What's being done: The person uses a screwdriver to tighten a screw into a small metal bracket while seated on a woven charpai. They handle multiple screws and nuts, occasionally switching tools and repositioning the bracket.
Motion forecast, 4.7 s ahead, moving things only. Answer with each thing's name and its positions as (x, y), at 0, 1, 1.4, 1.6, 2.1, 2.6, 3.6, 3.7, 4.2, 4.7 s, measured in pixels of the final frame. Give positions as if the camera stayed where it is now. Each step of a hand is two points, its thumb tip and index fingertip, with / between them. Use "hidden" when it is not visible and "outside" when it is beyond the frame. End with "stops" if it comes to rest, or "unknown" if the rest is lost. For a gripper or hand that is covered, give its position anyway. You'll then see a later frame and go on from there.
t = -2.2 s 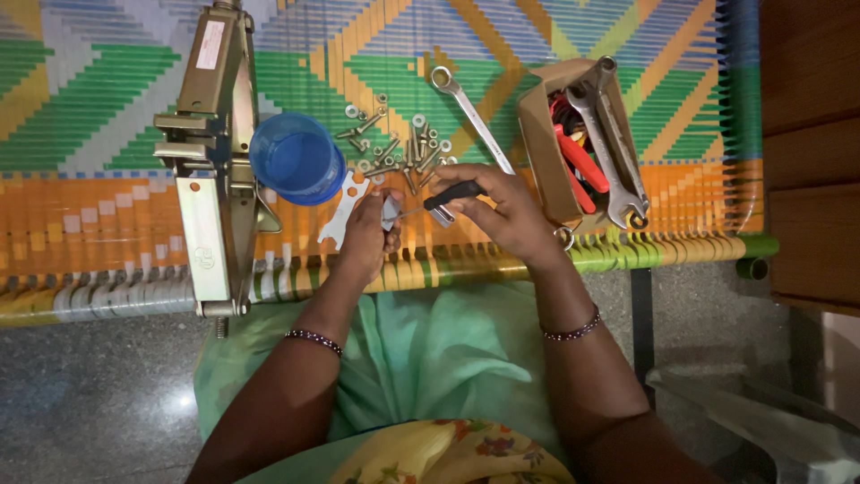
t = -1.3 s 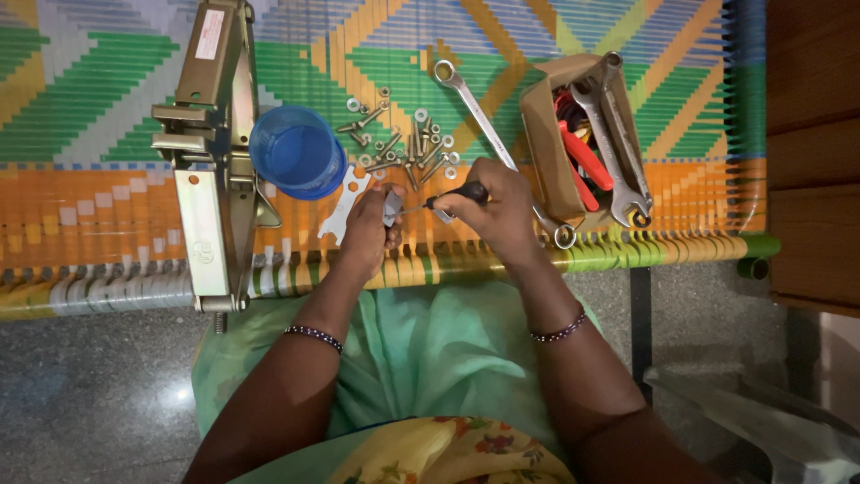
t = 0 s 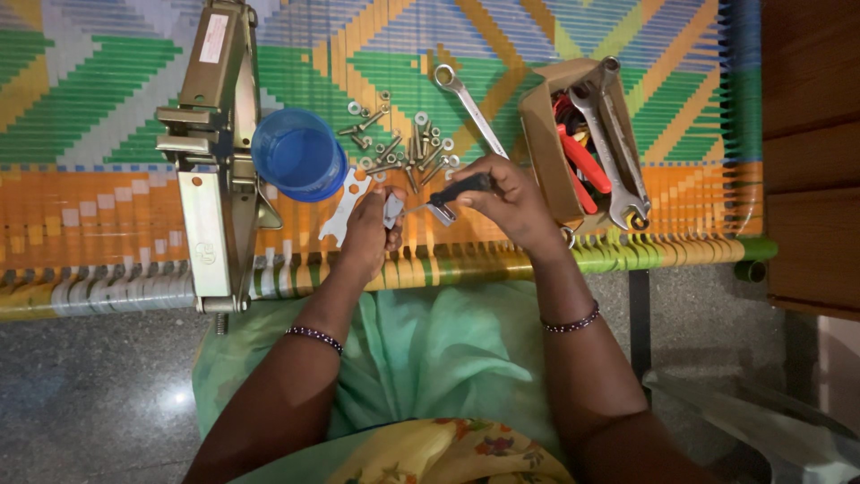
right hand: (463, 198)/(463, 182) (445, 196)/(458, 162) (470, 197)/(460, 187) (464, 192)/(459, 182) (448, 186)/(474, 198) (463, 174)/(464, 133) (475, 178)/(467, 165) (472, 181)/(462, 171) (470, 185)/(462, 176) (458, 192)/(454, 178)

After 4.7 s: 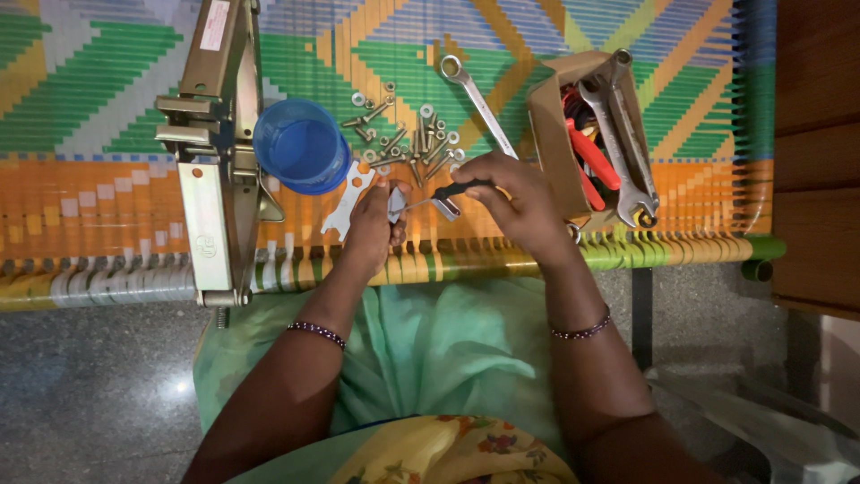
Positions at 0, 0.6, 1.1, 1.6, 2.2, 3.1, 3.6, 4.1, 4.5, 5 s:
black-handled screwdriver: (449, 191) (445, 195) (442, 202) (441, 195) (443, 198) (305, 243) (432, 197) (434, 204) (474, 188) (480, 233)
small grey metal bracket: (396, 203) (393, 202) (396, 203) (397, 202) (397, 202) (265, 274) (389, 207) (391, 207) (389, 203) (388, 194)
left hand: (381, 183)/(406, 193) (376, 181)/(401, 192) (380, 183)/(405, 193) (381, 181)/(405, 193) (381, 182)/(404, 194) (249, 258)/(263, 254) (372, 187)/(397, 196) (373, 184)/(400, 195) (380, 189)/(395, 188) (384, 186)/(395, 174)
right hand: (465, 189)/(461, 175) (453, 203)/(466, 179) (436, 194)/(482, 196) (445, 198)/(455, 154) (444, 206)/(460, 188) (298, 262)/(286, 196) (442, 196)/(447, 160) (436, 184)/(453, 184) (516, 143)/(501, 143) (464, 175)/(456, 169)

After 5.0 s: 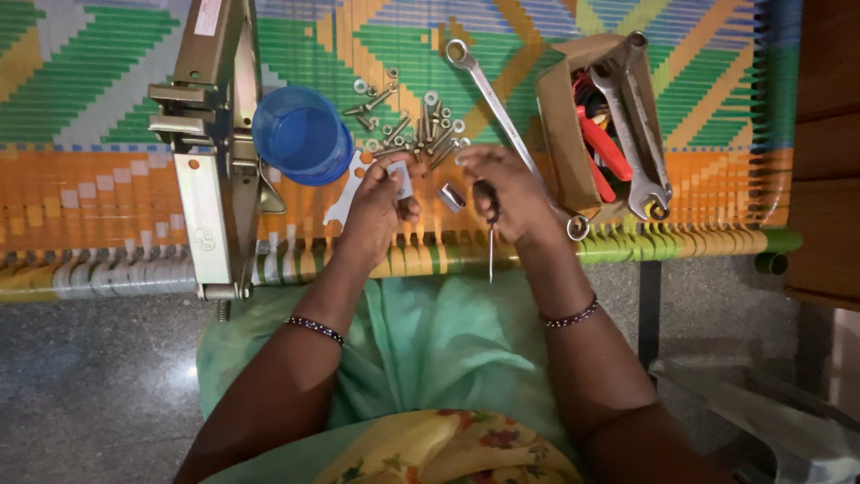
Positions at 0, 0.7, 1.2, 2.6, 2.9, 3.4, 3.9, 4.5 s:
black-handled screwdriver: (492, 219) (462, 213) (462, 213) (460, 191) (479, 173) (463, 180) (496, 165) (489, 149)
small grey metal bracket: (399, 179) (406, 178) (410, 176) (424, 179) (446, 180) (435, 182) (417, 174) (408, 174)
left hand: (395, 171)/(406, 159) (409, 177)/(407, 155) (412, 175)/(421, 173) (417, 194)/(418, 168) (431, 198)/(448, 194) (423, 192)/(438, 186) (407, 179)/(421, 177) (400, 175)/(407, 183)
right hand: (477, 160)/(468, 154) (422, 195)/(424, 190) (424, 190)/(424, 188) (430, 186)/(430, 169) (450, 166)/(450, 163) (436, 180)/(437, 175) (505, 152)/(509, 111) (521, 137)/(540, 105)

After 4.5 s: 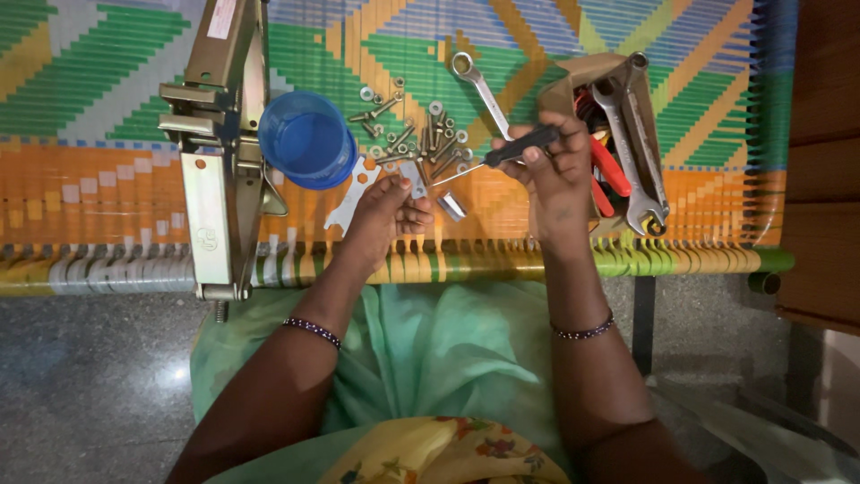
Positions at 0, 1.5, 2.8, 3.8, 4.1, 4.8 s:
black-handled screwdriver: (494, 159) (472, 165) (443, 194) stops
small grey metal bracket: (413, 180) (400, 170) (390, 162) stops
left hand: (405, 181)/(411, 189) (398, 180)/(414, 180) (381, 169)/(395, 172) stops
right hand: (526, 148)/(546, 118) (480, 173)/(494, 142) (446, 206)/(430, 177) stops

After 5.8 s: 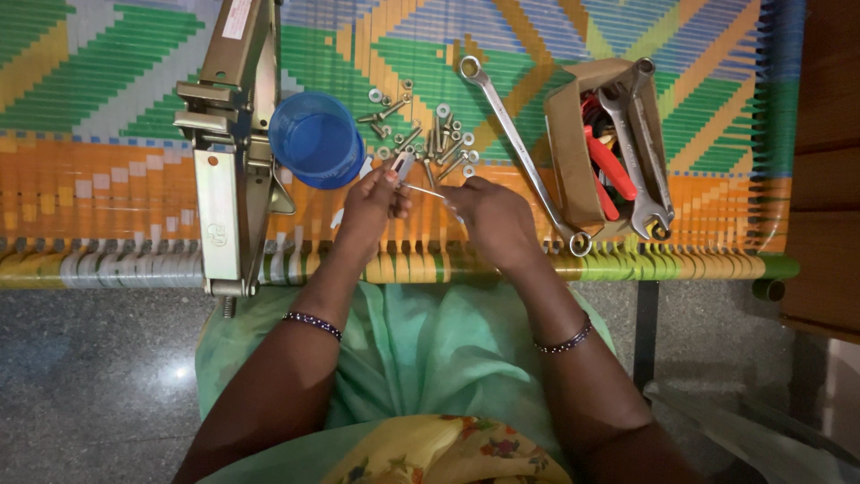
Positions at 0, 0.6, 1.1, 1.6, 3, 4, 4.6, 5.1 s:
black-handled screwdriver: (451, 200) (452, 207) (453, 216) (452, 214) (456, 217) (456, 203) (457, 203) (459, 210)
right hand: (454, 208)/(439, 187) (449, 206)/(446, 194) (451, 203)/(439, 199) (444, 219)/(451, 209) (452, 202)/(445, 193) stops

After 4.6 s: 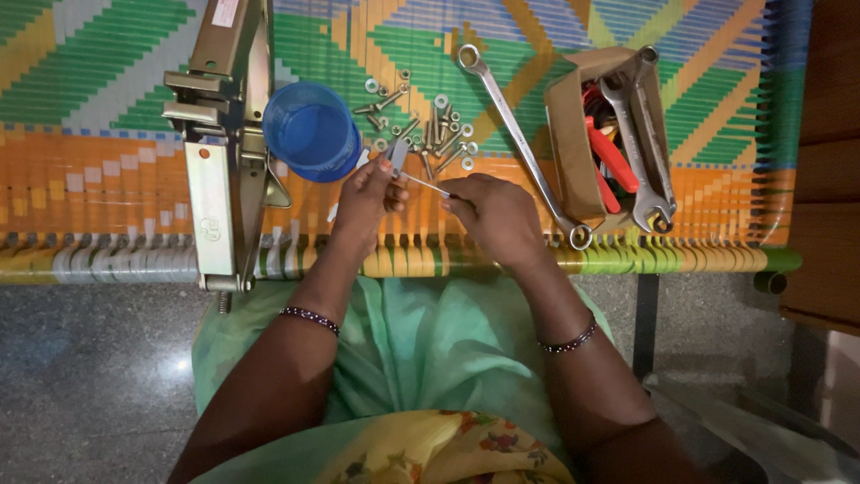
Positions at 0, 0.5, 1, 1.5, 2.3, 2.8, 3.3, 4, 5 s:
black-handled screwdriver: (454, 198) (457, 204) (456, 198) (448, 197) (452, 203) (465, 195) (463, 167) (458, 169) (448, 180)
small grey metal bracket: (398, 155) (402, 158) (398, 158) (396, 159) (400, 158) (400, 158) (424, 183) (428, 179) (425, 170)
left hand: (386, 163)/(398, 169) (391, 169)/(398, 155) (386, 166)/(394, 154) (384, 165)/(393, 154) (388, 163)/(398, 150) (381, 162)/(400, 155) (403, 170)/(423, 179) (429, 188)/(427, 173) (422, 182)/(424, 151)
right hand: (442, 204)/(443, 188) (454, 191)/(446, 193) (442, 204)/(450, 196) (442, 202)/(449, 200) (452, 191)/(442, 200) (472, 177)/(463, 196) (444, 181)/(442, 171) (435, 196)/(439, 173) (424, 196)/(430, 183)

